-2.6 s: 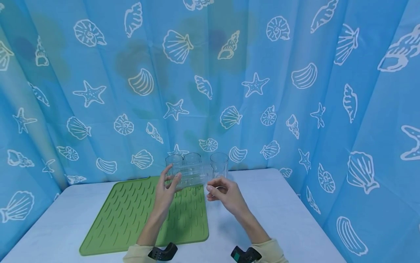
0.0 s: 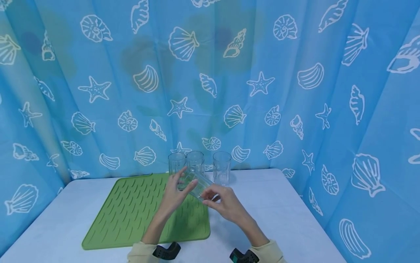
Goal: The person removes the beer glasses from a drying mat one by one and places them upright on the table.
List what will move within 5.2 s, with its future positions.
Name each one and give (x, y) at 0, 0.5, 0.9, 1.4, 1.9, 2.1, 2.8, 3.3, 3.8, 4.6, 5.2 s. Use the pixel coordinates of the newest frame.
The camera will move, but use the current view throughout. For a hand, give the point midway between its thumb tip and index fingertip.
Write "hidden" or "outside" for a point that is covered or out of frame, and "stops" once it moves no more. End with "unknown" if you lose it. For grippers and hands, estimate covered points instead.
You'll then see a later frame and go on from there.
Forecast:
clear glass beer mug: (198, 185) (204, 181) (209, 180) (214, 177) (221, 174) (224, 173) (233, 173) (239, 174) (241, 177) (240, 173) (242, 168)
left hand: (195, 172) (197, 172) (190, 183) (171, 201) (161, 210) (158, 212) stops
right hand: (205, 196) (212, 192) (215, 190) (220, 186) (228, 183) (230, 182) (238, 179) (242, 179) (243, 181) (243, 177) (246, 175)

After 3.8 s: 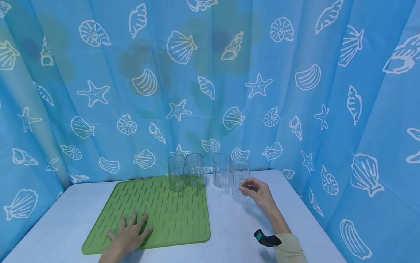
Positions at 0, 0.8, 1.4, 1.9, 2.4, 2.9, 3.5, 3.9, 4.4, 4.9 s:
clear glass beer mug: (240, 179) (240, 175) (241, 170) stops
right hand: (242, 183) (243, 179) (246, 177) (246, 176) (250, 180) (240, 188) (224, 190) (212, 189) (202, 182) (198, 176)

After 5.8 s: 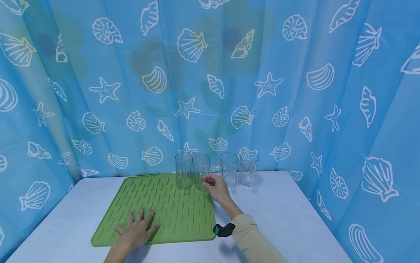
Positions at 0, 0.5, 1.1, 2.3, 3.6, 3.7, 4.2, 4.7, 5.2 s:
clear glass beer mug: (202, 172) (203, 175) (207, 179) (213, 185) (215, 185) (215, 184) (214, 182) (212, 179) (214, 175)
right hand: (206, 179) (206, 181) (210, 185) (218, 192) (219, 192) (219, 192) (219, 190) (220, 188) (222, 184)

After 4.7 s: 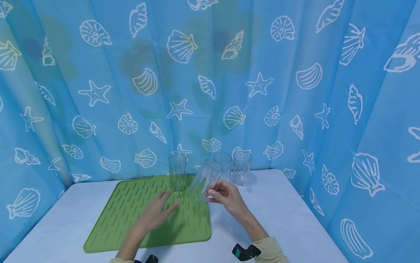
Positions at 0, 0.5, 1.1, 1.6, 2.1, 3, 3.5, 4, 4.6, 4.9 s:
clear glass beer mug: (205, 180) (207, 175) (207, 173) (205, 174) (203, 175) (197, 176) (198, 178) (198, 183) (200, 186) (200, 186)
left hand: (182, 192) (192, 173) (198, 171) (197, 171) (193, 169) (187, 165) (190, 167) (194, 168) (197, 170) (198, 171)
right hand: (213, 189) (215, 185) (218, 180) (216, 181) (215, 183) (214, 185) (212, 186) (209, 189) (206, 195) (206, 197)

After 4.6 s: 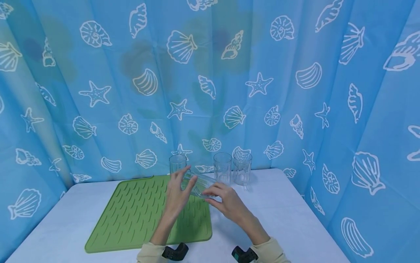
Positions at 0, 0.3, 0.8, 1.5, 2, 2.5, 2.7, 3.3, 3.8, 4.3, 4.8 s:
clear glass beer mug: (201, 186) (201, 186) (200, 185) (203, 184) (208, 184) (214, 186) (215, 186) (218, 188) (220, 191) (222, 192) (224, 191)
left hand: (198, 169) (199, 171) (197, 171) (187, 179) (170, 197) (159, 208) (158, 210) unknown
right hand: (207, 195) (207, 196) (207, 199) (209, 199) (213, 199) (219, 199) (219, 199) (221, 198) (224, 199) (226, 201) (229, 204)

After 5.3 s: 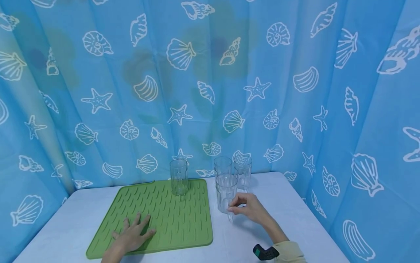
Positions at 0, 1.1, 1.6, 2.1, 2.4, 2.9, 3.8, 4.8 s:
right hand: (232, 205) (231, 204) (233, 197) (218, 204) (213, 208) (202, 212) (190, 199) (185, 188)

